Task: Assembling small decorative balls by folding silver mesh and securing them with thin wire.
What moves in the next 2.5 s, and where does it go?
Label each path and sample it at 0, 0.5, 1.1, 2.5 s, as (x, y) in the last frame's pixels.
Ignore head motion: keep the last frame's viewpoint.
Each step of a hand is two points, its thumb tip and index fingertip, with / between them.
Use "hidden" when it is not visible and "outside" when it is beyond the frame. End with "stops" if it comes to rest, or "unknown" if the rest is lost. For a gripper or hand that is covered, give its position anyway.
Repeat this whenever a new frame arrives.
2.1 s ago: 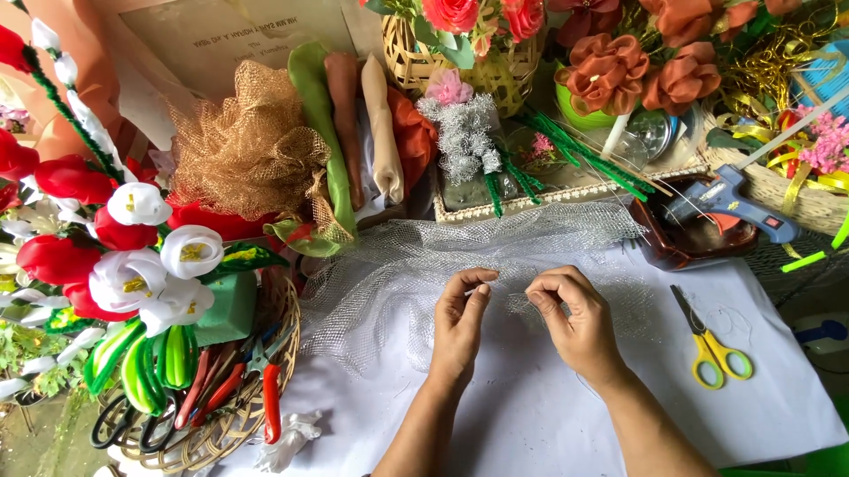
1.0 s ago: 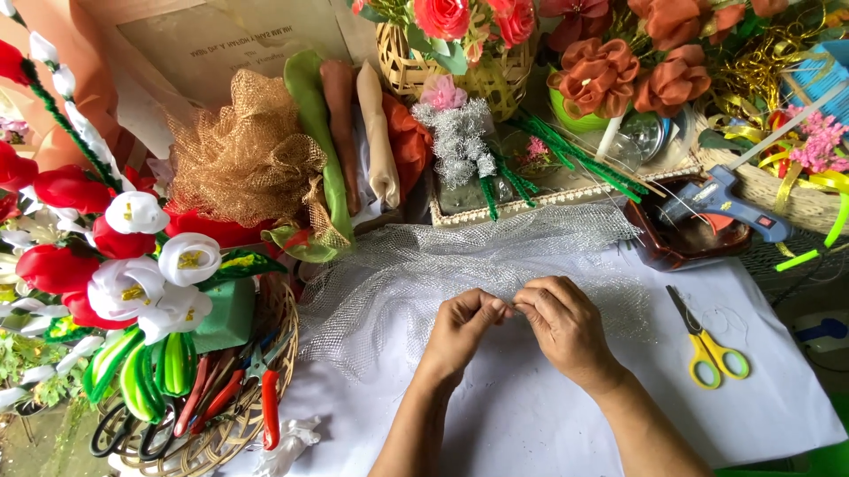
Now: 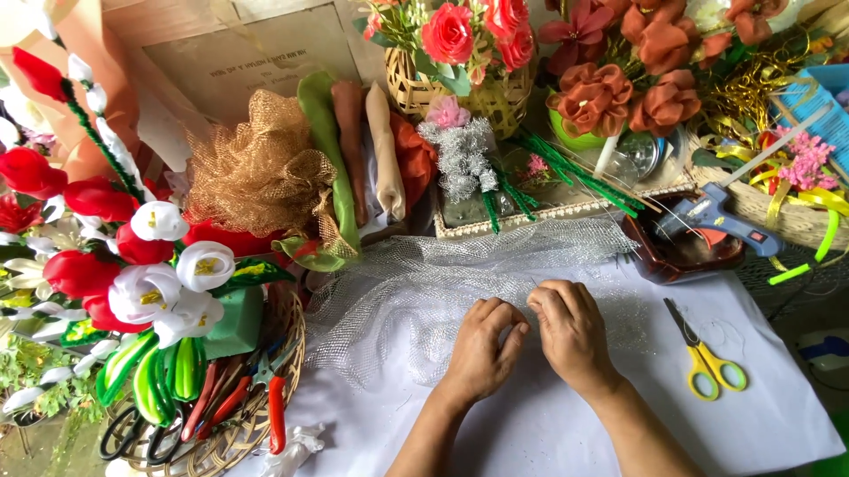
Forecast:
left hand: (523, 326)/(522, 330) (513, 324)/(511, 323) (511, 319)/(489, 324) (493, 323)/(499, 323)

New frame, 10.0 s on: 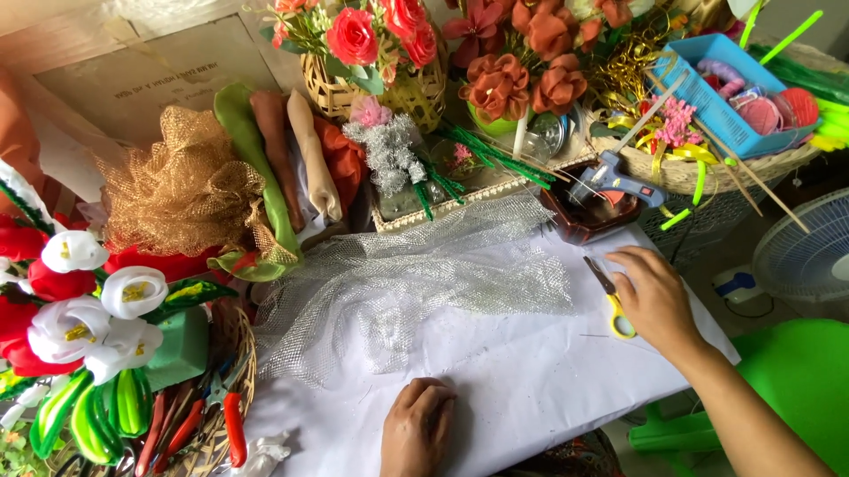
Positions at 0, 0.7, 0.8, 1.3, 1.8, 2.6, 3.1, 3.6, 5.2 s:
yellow-handled scissors: (614, 302) (613, 284) (607, 274) (606, 262) stops
large silver mesh sheet: (414, 269) (414, 269) (414, 269) (414, 269) (414, 269) (418, 275) (403, 267) (387, 273) (405, 270)
left hand: (450, 401)/(454, 396) (449, 401)/(454, 396) (449, 401)/(454, 395) (449, 401)/(453, 396) (398, 385)/(375, 357) (330, 305)/(335, 306) (210, 256)/(212, 259) (151, 301)/(153, 294) unknown
right hand: (623, 273)/(610, 255) (617, 294)/(611, 279) (613, 282)/(606, 271) (606, 326)/(607, 317) (542, 309)/(540, 279) (587, 320)/(589, 306) (514, 252)/(508, 254) (510, 259)/(481, 240) (477, 277)/(474, 275)

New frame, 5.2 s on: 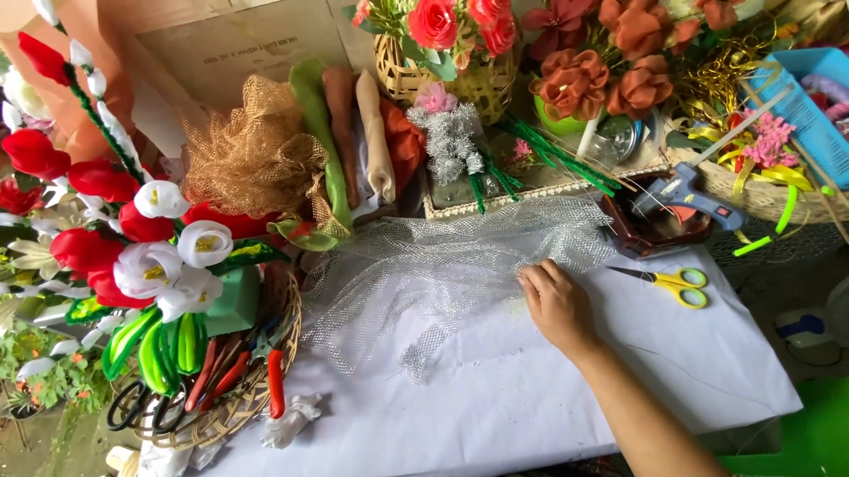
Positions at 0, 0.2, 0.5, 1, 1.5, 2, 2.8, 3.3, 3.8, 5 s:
large silver mesh sheet: (451, 262) (452, 263) (447, 261) (453, 246) (459, 254) (453, 250) (453, 232) (457, 241) stops
narrow silver mesh strip: hidden hidden hidden hidden hidden hidden hidden hidden (428, 281) (460, 286)
right hand: (524, 280)/(521, 277) (523, 281)/(521, 278) (524, 283)/(522, 280) (528, 283)/(524, 283) (529, 283)/(522, 279) (542, 277)/(535, 273) (541, 233)/(545, 235) (564, 239)/(562, 240) (452, 279)/(441, 273) (509, 297)/(511, 290)

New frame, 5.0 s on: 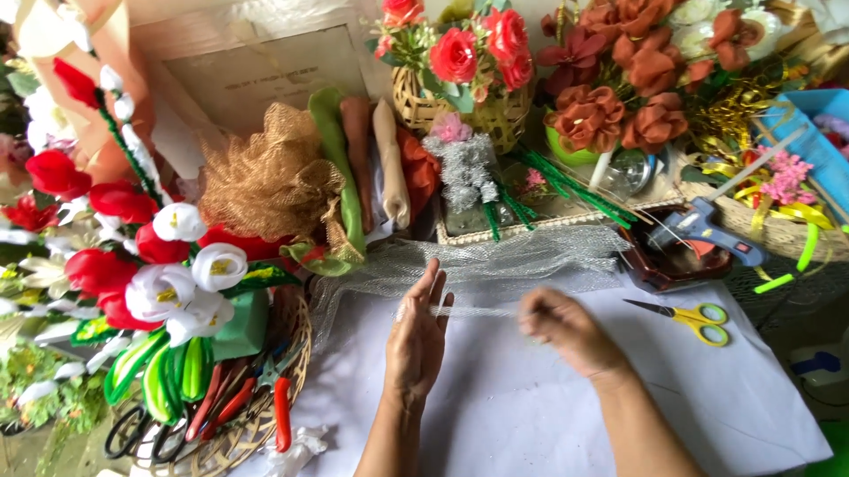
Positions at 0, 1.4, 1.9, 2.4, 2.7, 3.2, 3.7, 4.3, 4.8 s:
narrow silver mesh strip: (478, 311) (527, 328) (508, 308) (511, 310) (508, 310) (509, 321) (451, 302) (454, 309) (471, 316)
left hand: (414, 301)/(432, 273) (418, 298)/(410, 299) (392, 295)/(402, 287) (402, 297)/(412, 328) (385, 295)/(402, 286) (479, 325)/(529, 336) (419, 301)/(430, 267) (440, 304)/(440, 281) (464, 314)/(455, 280)
right hand: (527, 324)/(529, 317) (688, 268)/(682, 272) (642, 261)/(632, 263) (612, 262)/(604, 256) (592, 265)/(584, 261) (537, 319)/(524, 316) (497, 329)/(480, 313) (482, 337)/(479, 312) (482, 327)/(480, 310)

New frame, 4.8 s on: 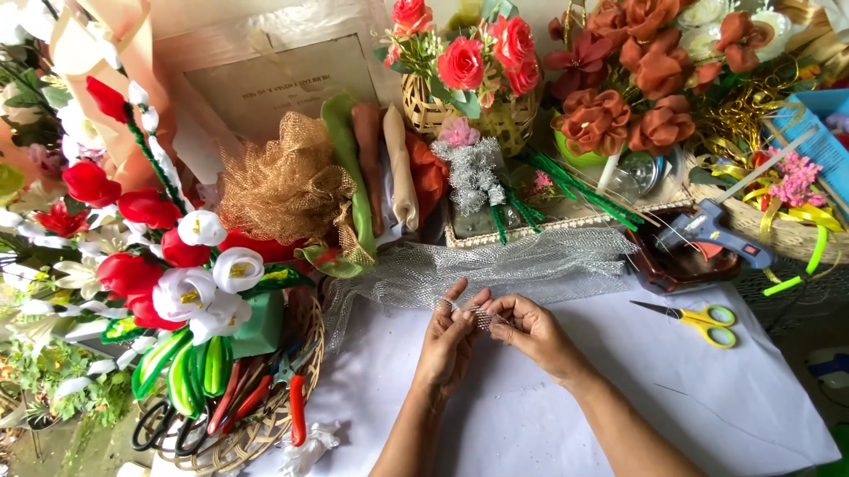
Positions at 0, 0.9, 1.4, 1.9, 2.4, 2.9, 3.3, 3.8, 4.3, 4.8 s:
narrow silver mesh strip: (478, 315) (475, 312) (473, 313) (479, 318) (477, 317) (469, 314) (468, 317) (472, 321) (470, 322) (485, 338)
thin wire: hidden hidden hidden hidden hidden (685, 240) (674, 209) (672, 289) (576, 366) (557, 376)
left hand: (471, 314)/(462, 280) (468, 315)/(473, 287) (469, 314)/(475, 287) (472, 313)/(485, 297) (470, 311)/(483, 297) (467, 314)/(481, 299) (466, 315)/(482, 301) (470, 315)/(489, 311) (465, 318)/(484, 306) (506, 347)/(527, 337)
right hand: (488, 326)/(486, 309) (493, 321)/(490, 313) (496, 320)/(490, 312) (497, 320)/(491, 312) (496, 322)/(492, 316) (587, 220)/(596, 216) (612, 219)/(608, 215) (705, 319)/(689, 307) (662, 420)/(647, 410) (608, 411)/(588, 381)

